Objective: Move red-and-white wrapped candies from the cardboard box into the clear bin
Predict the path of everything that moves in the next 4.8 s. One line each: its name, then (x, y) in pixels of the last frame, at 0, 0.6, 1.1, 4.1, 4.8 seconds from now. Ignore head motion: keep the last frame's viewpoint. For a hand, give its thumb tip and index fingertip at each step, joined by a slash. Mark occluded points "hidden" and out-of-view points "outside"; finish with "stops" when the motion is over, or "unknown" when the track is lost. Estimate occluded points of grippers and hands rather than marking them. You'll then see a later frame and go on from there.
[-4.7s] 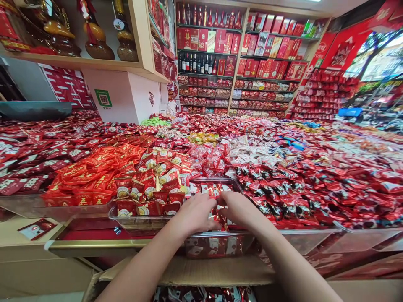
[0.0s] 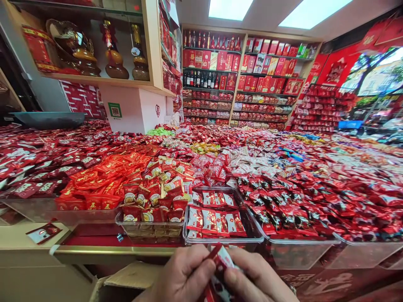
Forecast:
red-and-white wrapped candy: (220, 262) (217, 241) (213, 251) (251, 250) (234, 226)
left hand: (216, 269)/(220, 284) (213, 252)/(216, 245) (210, 252)/(215, 239) outside (220, 247)/(216, 257)
right hand: (224, 275)/(214, 279) (225, 248)/(213, 234) (218, 267)/(214, 246) (259, 254)/(260, 239) (244, 222)/(241, 223)

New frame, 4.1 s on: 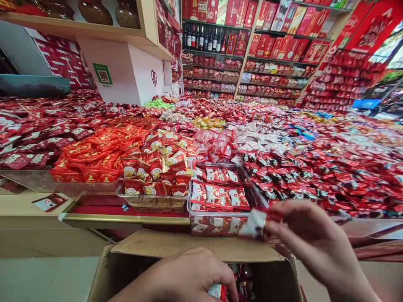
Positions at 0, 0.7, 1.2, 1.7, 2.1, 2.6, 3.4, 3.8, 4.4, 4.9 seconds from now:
red-and-white wrapped candy: (258, 223) (239, 200) (248, 203) (234, 203) (236, 202) (239, 210) (204, 211) (197, 210) (222, 182) (204, 168)
left hand: outside (224, 219)/(219, 228) (230, 229)/(230, 214) unknown
right hand: (267, 228)/(270, 214) (250, 196)/(247, 198) (258, 198)/(255, 200) (245, 200)/(239, 202) (246, 200)/(242, 201) (252, 200)/(250, 198) (209, 219)/(218, 203) (201, 215)/(214, 206) (221, 194)/(227, 187) (209, 168)/(208, 168)

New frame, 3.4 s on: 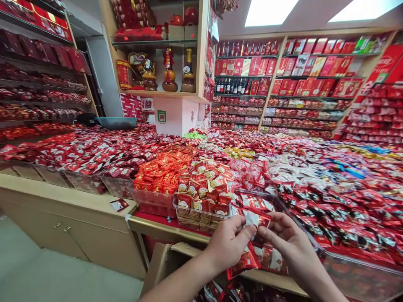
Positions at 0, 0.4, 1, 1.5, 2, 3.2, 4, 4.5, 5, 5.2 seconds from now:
red-and-white wrapped candy: (255, 221) (246, 222) (268, 201) (243, 190) (244, 194) hidden hidden hidden hidden hidden
red-and-white wrapped candy: hidden hidden hidden hidden hidden (258, 199) (265, 196) (283, 187) (261, 187) (252, 186)
left hand: (256, 226)/(261, 229) (243, 228)/(242, 235) (234, 225)/(235, 240) (235, 222)/(235, 234) (234, 221)/(235, 233) (253, 203)/(247, 196) (263, 187)/(266, 175) (268, 221)/(265, 221) (264, 239)/(254, 231) (264, 240)/(253, 232)
right hand: (261, 228)/(265, 219) (251, 225)/(260, 222) (268, 210)/(272, 206) (248, 190)/(247, 191) (250, 191)/(250, 191) (262, 207)/(258, 204) (270, 200)/(267, 201) (286, 196)/(287, 196) (264, 194)/(262, 192) (257, 189)/(257, 187)

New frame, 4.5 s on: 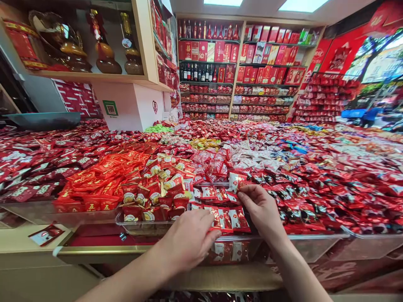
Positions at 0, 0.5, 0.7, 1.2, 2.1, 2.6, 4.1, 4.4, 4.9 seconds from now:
red-and-white wrapped candy: (237, 182) (218, 184) (210, 184) (221, 198) (209, 191) (217, 193) (212, 195) hidden hidden
red-and-white wrapped candy: hidden hidden hidden hidden (188, 206) (196, 219) (190, 212) (199, 200) (201, 193)
left hand: (219, 229)/(219, 226) (219, 247)/(210, 238) (218, 249)/(209, 239) (216, 248)/(207, 243) (192, 213)/(189, 196) (197, 227)/(199, 209) (193, 219)/(179, 194) (203, 209)/(188, 182) (187, 204)/(178, 192)
right hand: (239, 192)/(242, 191) (221, 192)/(220, 190) (216, 186)/(215, 185) (227, 198)/(228, 199) (215, 193)/(211, 190) (221, 184)/(219, 186) (217, 203)/(215, 206) (202, 196)/(204, 195) (204, 188)/(205, 189)

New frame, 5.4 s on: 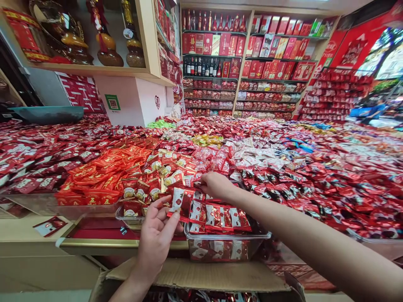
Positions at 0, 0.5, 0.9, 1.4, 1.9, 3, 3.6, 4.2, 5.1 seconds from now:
red-and-white wrapped candy: (181, 203) (185, 204) (183, 204) (202, 176) (197, 192) hidden hidden hidden hidden
left hand: (180, 210)/(172, 197) (183, 212)/(175, 200) (182, 212)/(173, 201) (201, 187)/(193, 177) (192, 256)/(192, 237) (185, 261)/(189, 253) (251, 244)/(225, 258) (250, 249)/(229, 242) (250, 251)/(231, 243)
right hand: (204, 185)/(205, 186) (249, 214)/(248, 219) (249, 221)/(245, 221) (205, 184)/(212, 181) (201, 196)/(200, 191) (251, 230)/(246, 225) (261, 228)/(253, 233) (253, 234)/(251, 238) (251, 229)/(247, 232)

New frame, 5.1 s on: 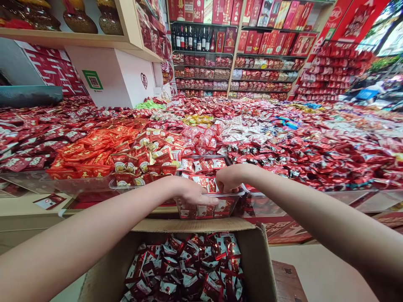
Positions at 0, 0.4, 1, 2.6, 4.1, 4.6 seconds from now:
red-and-white wrapped candy: hidden hidden hidden (210, 228) (212, 153) (220, 171)
left hand: (222, 204)/(211, 203) (207, 203)/(204, 199) unknown
right hand: (227, 191)/(225, 195) (232, 213)/(231, 220) (228, 279)/(222, 269) (220, 228)/(224, 229) (220, 156)/(219, 160) (228, 173)/(228, 176)

